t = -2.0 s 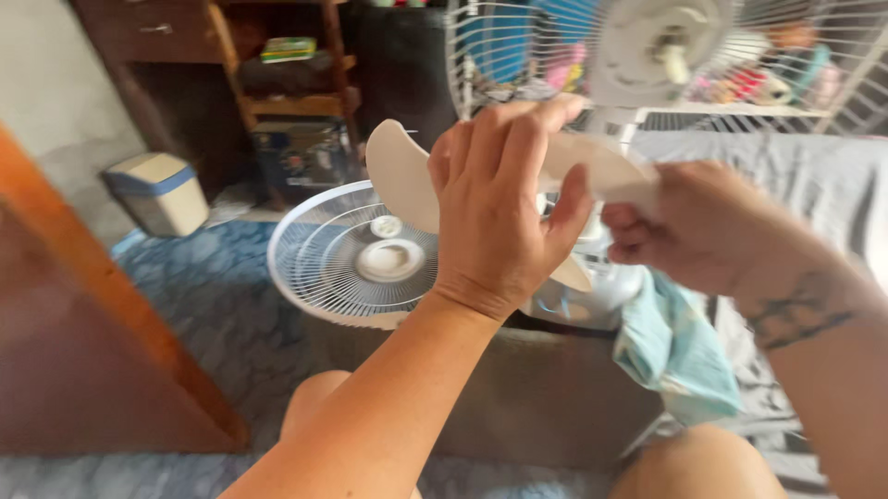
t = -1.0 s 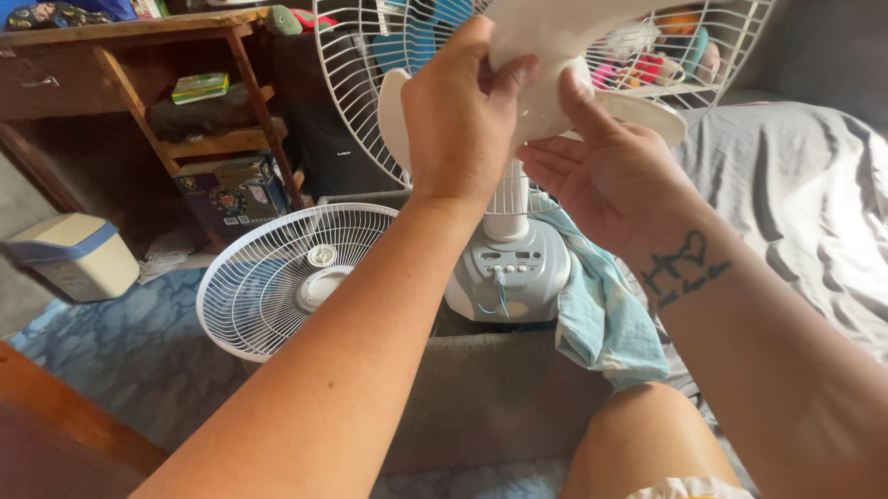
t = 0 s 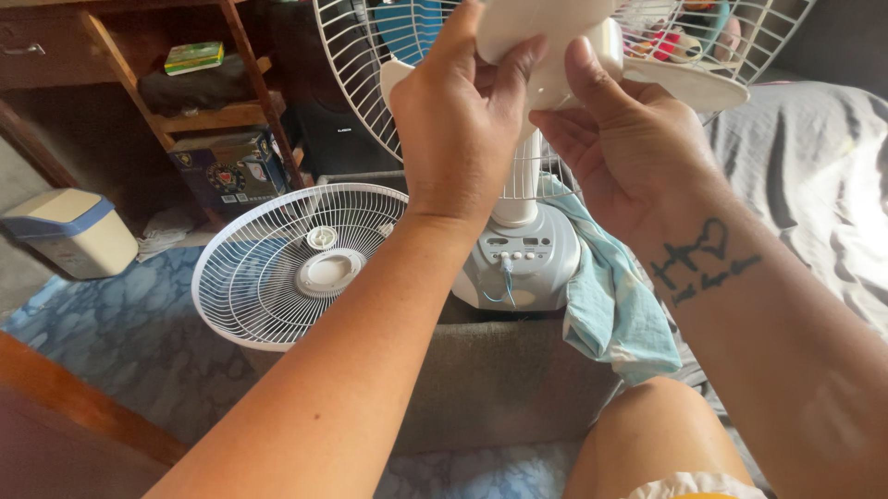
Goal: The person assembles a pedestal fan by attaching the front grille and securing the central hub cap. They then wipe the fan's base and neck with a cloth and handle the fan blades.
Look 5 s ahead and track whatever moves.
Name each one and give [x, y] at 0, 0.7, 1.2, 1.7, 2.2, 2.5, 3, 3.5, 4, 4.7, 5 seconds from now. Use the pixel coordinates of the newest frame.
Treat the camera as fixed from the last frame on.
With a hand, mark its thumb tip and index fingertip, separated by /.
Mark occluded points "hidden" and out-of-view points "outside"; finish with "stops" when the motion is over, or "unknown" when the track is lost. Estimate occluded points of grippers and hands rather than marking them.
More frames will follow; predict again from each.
white plastic three-blade fan propeller: [562, 62] [562, 45] [563, 42] [564, 26] [559, 30] [562, 23] [566, 30] [565, 30] [567, 27] [565, 30] [564, 40]
left hand: [537, 49]/[510, 22] outside/[485, 6] outside [570, 23]/[584, 34] [573, 32]/[573, 31] [573, 38]/[576, 42] [566, 41]/[576, 54] [566, 40]/[577, 53] [570, 45]/[584, 48] [567, 53]/[588, 55] [572, 64]/[595, 61]
right hand: [585, 49]/[562, 58] [579, 54]/[588, 57] [574, 47]/[586, 56] [581, 64]/[580, 70] [592, 40]/[533, 40] [610, 26]/[547, 25] [615, 41]/[543, 59] [625, 62]/[635, 48] [520, 193]/[515, 177] [563, 170]/[560, 150] [643, 82]/[655, 36]

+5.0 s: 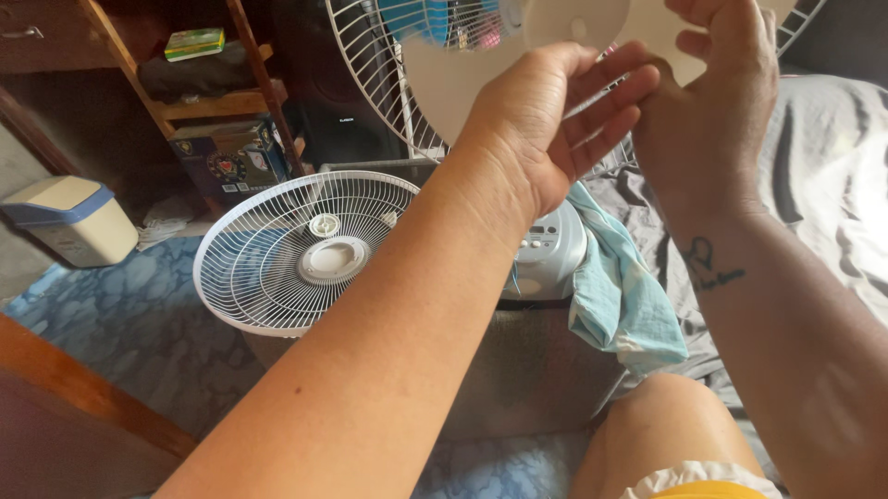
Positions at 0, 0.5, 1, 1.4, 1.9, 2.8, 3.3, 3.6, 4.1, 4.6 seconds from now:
white plastic three-blade fan propeller: [577, 24] [581, 22] [574, 20] [576, 20] [572, 22] [577, 20] [581, 8] [578, 4] stops
left hand: [585, 49]/[609, 46] [588, 45]/[611, 49] [586, 39]/[614, 45] [593, 45]/[617, 43] [586, 45]/[610, 46] [581, 43]/[607, 41] [601, 111]/[579, 17] [578, 152]/[583, 2] [570, 159]/[587, 5] [578, 144]/[574, 5]
right hand: [657, 69]/[671, 20] [644, 78]/[660, 28] [662, 54]/outside [605, 135]/[602, 111] [674, 69]/[696, 18] [594, 154]/[591, 117] [673, 29]/outside [628, 48]/outside [571, 156]/[555, 111] [690, 36]/outside

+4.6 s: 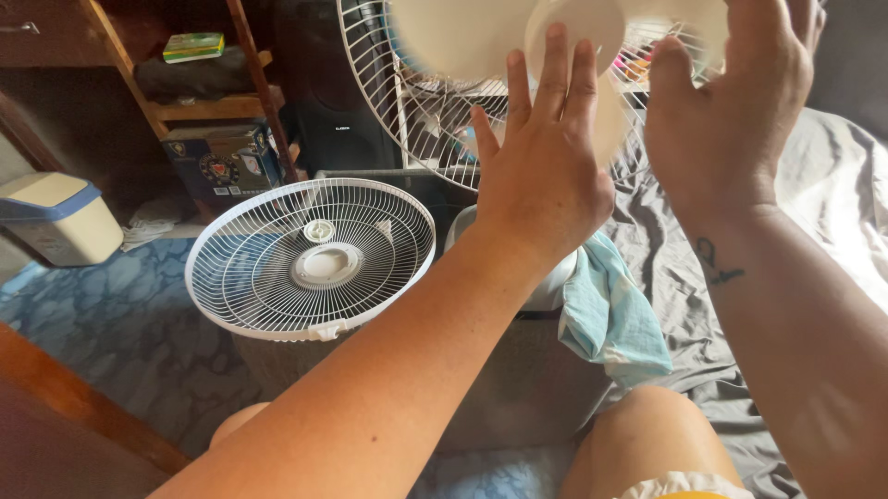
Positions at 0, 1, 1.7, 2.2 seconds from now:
left hand: [577, 167]/[577, 38] [586, 184]/[574, 43] [578, 189]/[586, 46] [603, 190]/[575, 57]
right hand: [684, 73]/outside [660, 86]/outside [593, 142]/[640, 64] unknown

